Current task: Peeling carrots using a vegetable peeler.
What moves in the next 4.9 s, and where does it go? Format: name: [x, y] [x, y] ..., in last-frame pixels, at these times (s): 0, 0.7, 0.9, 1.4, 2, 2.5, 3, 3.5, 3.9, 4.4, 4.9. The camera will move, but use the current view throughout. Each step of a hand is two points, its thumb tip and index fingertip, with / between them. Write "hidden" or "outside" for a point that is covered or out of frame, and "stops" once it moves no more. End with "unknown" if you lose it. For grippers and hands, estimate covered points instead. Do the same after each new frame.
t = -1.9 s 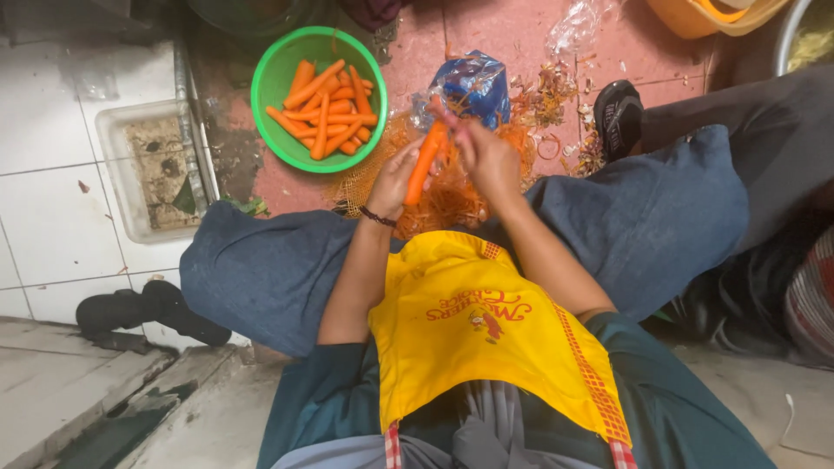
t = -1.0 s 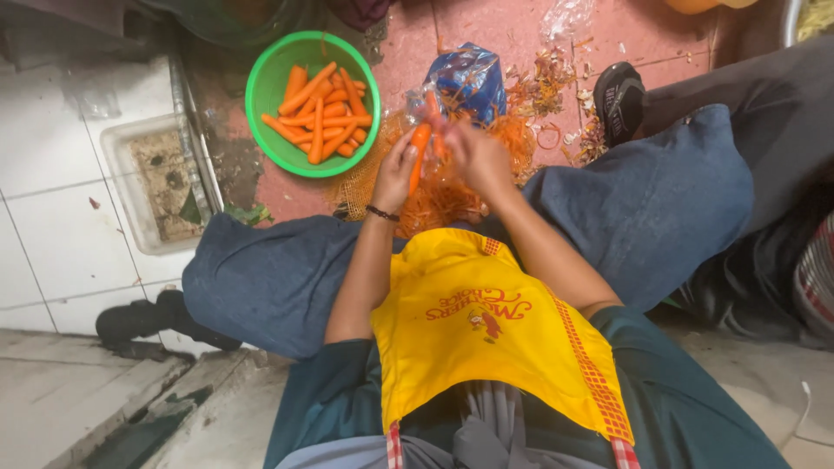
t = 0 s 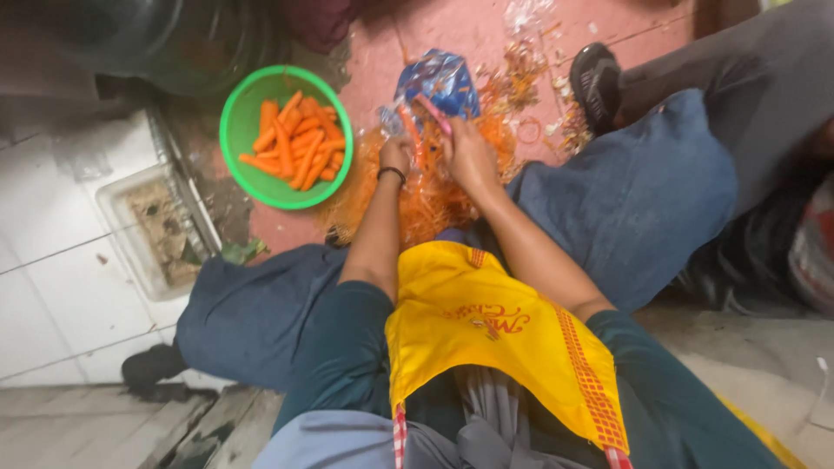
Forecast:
pink vegetable peeler: [435, 115] [426, 118] [438, 119] [449, 117] [417, 141] [480, 112] [576, 83] [454, 131] [397, 179] [382, 205] [390, 208]
long straight carrot: [410, 129] [404, 122] [420, 141] [413, 125] [395, 169] [390, 168] [390, 223] [420, 217] [380, 178] [372, 174] [371, 174]
clear plastic bag: [401, 124] [394, 120] [410, 129] [401, 133] [359, 194] [395, 172] [464, 192] [423, 265] stops
left hand: [405, 145]/[414, 139] [421, 138]/[395, 133] [415, 131]/[416, 135] [381, 126]/[404, 115] [389, 134]/[395, 135] [388, 145]/[389, 143] [391, 219]/[378, 211] [414, 194]/[421, 190] [370, 161]/[391, 159] [364, 162]/[380, 155] [365, 164]/[381, 162]
right hand: [445, 137]/[449, 123] [431, 139]/[433, 125] [442, 140]/[443, 125] [436, 119]/[437, 114] [398, 170]/[407, 155] [459, 115]/[456, 120] [546, 83]/[546, 90] [435, 157]/[436, 159] [411, 194]/[410, 186] [399, 218]/[402, 208] [404, 220]/[406, 211]

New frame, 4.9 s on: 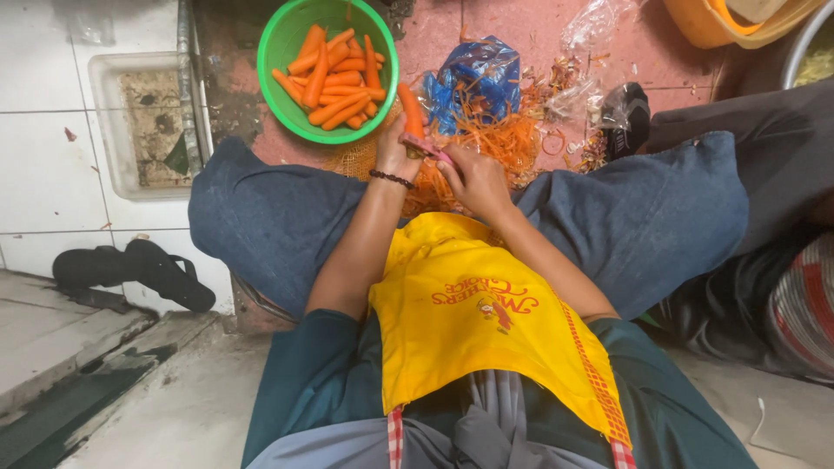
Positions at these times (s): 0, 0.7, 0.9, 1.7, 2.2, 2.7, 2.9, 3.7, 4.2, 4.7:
pink vegetable peeler: [427, 149] [458, 103] [416, 151] [414, 155] [447, 118] [473, 85] [454, 108] [421, 143] [488, 88] [424, 140]
long straight carrot: [412, 116] [423, 127] [401, 116] [400, 118] [421, 126] [442, 138] [418, 125] [406, 119] [436, 135] [412, 122]
left hand: [400, 111]/[415, 115] [417, 125]/[433, 120] [389, 112]/[408, 113] [384, 114]/[400, 100] [409, 121]/[431, 120] [429, 133]/[445, 117] [407, 119]/[427, 107] [385, 114]/[408, 109] [422, 133]/[438, 119] [399, 120]/[408, 110]
right hand: [439, 165]/[442, 157] [471, 125]/[474, 122] [435, 160]/[437, 156] [429, 165]/[435, 162] [462, 134]/[466, 130] [480, 107]/[483, 107] [467, 126]/[470, 126] [438, 156]/[437, 153] [489, 102]/[494, 108] [436, 151]/[444, 149]

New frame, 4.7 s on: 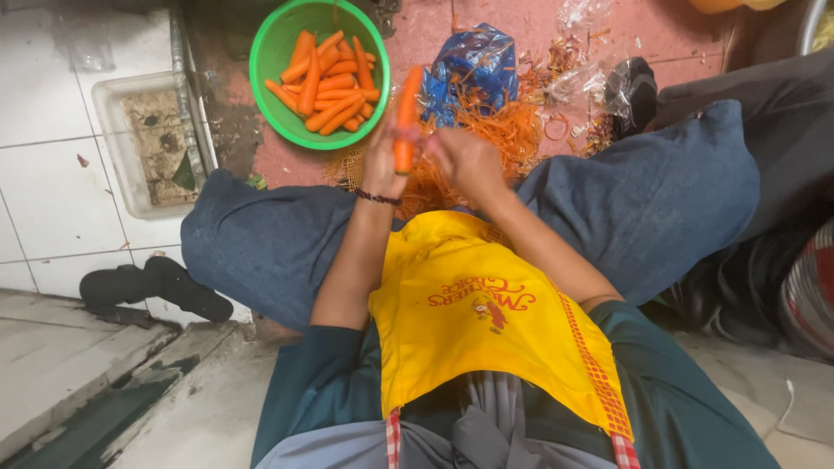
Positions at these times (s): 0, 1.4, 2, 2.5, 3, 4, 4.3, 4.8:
pink vegetable peeler: [417, 137] [410, 154] [403, 162] [424, 124] [458, 75] [409, 150] [410, 154] [403, 171]
long straight carrot: [407, 119] [399, 112] [389, 114] [397, 117] [423, 132] [396, 117] stops
left hand: [392, 118]/[402, 107] [381, 115]/[393, 94] [374, 122]/[384, 106] [384, 115]/[406, 104] [408, 134]/[423, 120] [385, 119]/[399, 113] stops
right hand: [430, 147]/[439, 144] [421, 159]/[429, 155] [419, 170]/[428, 165] [439, 136]/[446, 137] [463, 97]/[471, 103] [432, 156]/[435, 152] [420, 167]/[428, 161] [419, 180]/[426, 171]

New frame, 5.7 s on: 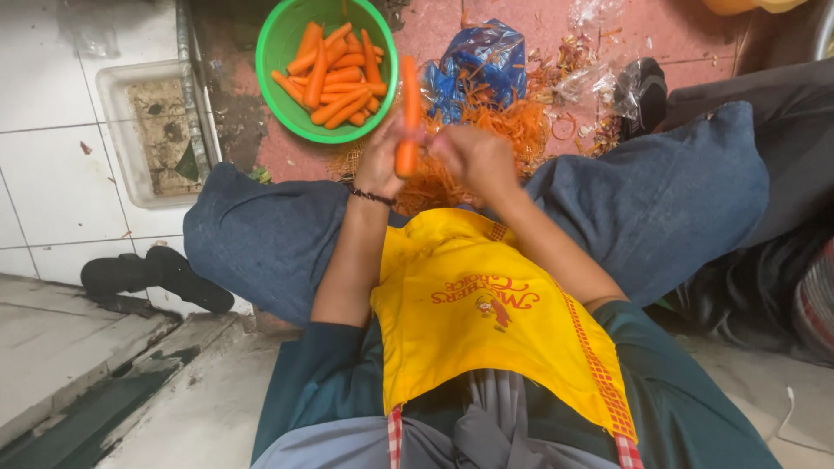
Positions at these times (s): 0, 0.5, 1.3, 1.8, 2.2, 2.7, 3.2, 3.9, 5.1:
pink vegetable peeler: [421, 137] [419, 154] [513, 72] [581, 40] [589, 28] [582, 20] [599, 25] [610, 14] [580, 24]
long straight carrot: [410, 116] [412, 121] [404, 149] [323, 67] stops
blue plastic bag: [478, 68] [478, 68] [478, 68] [493, 46] [492, 43] [487, 37] [488, 53] [512, 40] [482, 12]
left hand: [390, 118]/[406, 109] [397, 121]/[413, 103] [398, 164]/[397, 167] [464, 22]/[454, 15] [472, 12]/outside outside [463, 23]/[458, 20] [543, 19]/[536, 15] [460, 78]/[457, 59]
right hand: [435, 146]/[444, 142] [437, 160]/[444, 154] [513, 97]/[529, 93] [568, 67]/[588, 60] [578, 48]/[596, 39] [569, 43]/[584, 32] [589, 43]/[599, 34] [598, 28]/[604, 20] [565, 43]/[573, 33]

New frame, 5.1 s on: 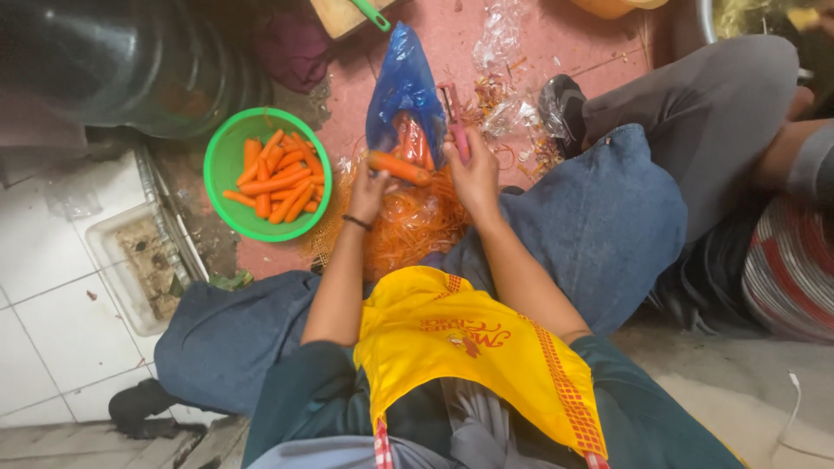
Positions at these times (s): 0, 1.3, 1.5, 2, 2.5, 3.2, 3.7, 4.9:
pink vegetable peeler: [455, 125] [429, 145] [424, 147] [406, 182] [342, 236] [345, 231] [347, 235] [378, 164]
curved carrot: [400, 168] [378, 206] [380, 225] [362, 191] [330, 184] [336, 177] [342, 187] [376, 223]
left hand: [387, 171]/[380, 155] [380, 233]/[382, 225] [376, 241]/[388, 227] [349, 201]/[379, 191] [322, 190]/[341, 189] [326, 190]/[344, 185] [329, 199]/[347, 193] [359, 233]/[376, 212]
right hand: [447, 144]/[452, 133] [416, 168]/[413, 175] [415, 172]/[415, 179] [394, 187]/[405, 177] [357, 245]/[360, 235] [361, 239]/[369, 231] [359, 240]/[367, 231] [396, 172]/[402, 167]

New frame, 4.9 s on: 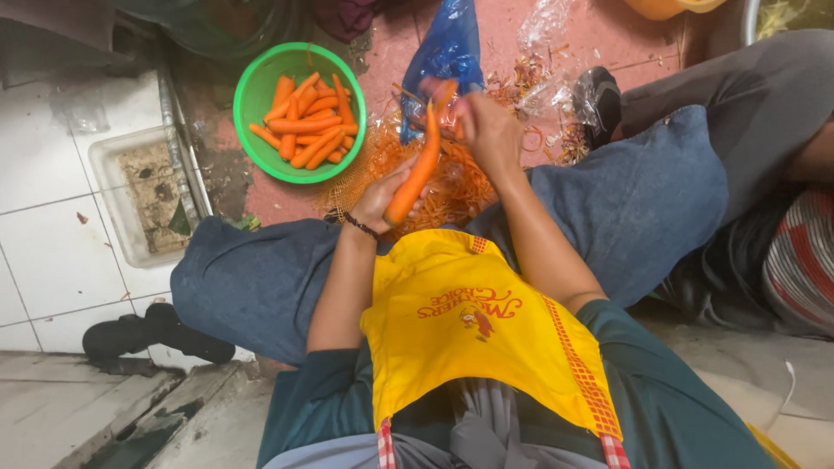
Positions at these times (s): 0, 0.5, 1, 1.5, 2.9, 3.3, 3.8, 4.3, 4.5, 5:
pink vegetable peeler: [446, 98] [389, 171] [418, 125] [462, 86] [476, 71] [387, 168] [390, 173] [408, 144] [392, 173] [450, 88]
curved carrot: [422, 165] [372, 122] [408, 147] [437, 179] [437, 179] [359, 119] [367, 119] [385, 127] [371, 121] [410, 139]
left hand: [406, 172]/[423, 155] [358, 130]/[378, 124] [395, 151]/[412, 134] [415, 180]/[437, 171] [416, 180]/[438, 172] [347, 130]/[361, 123] [353, 131]/[367, 122] [370, 136]/[391, 130] [357, 133]/[371, 125] [393, 143]/[413, 133]
right hand: [462, 109]/[468, 105] [403, 183]/[406, 175] [434, 139]/[440, 135] [469, 105]/[475, 104] [485, 93]/[489, 90] [407, 180]/[407, 169] [407, 182]/[409, 172] [433, 154]/[429, 146] [417, 182]/[418, 177] [458, 113]/[462, 105]

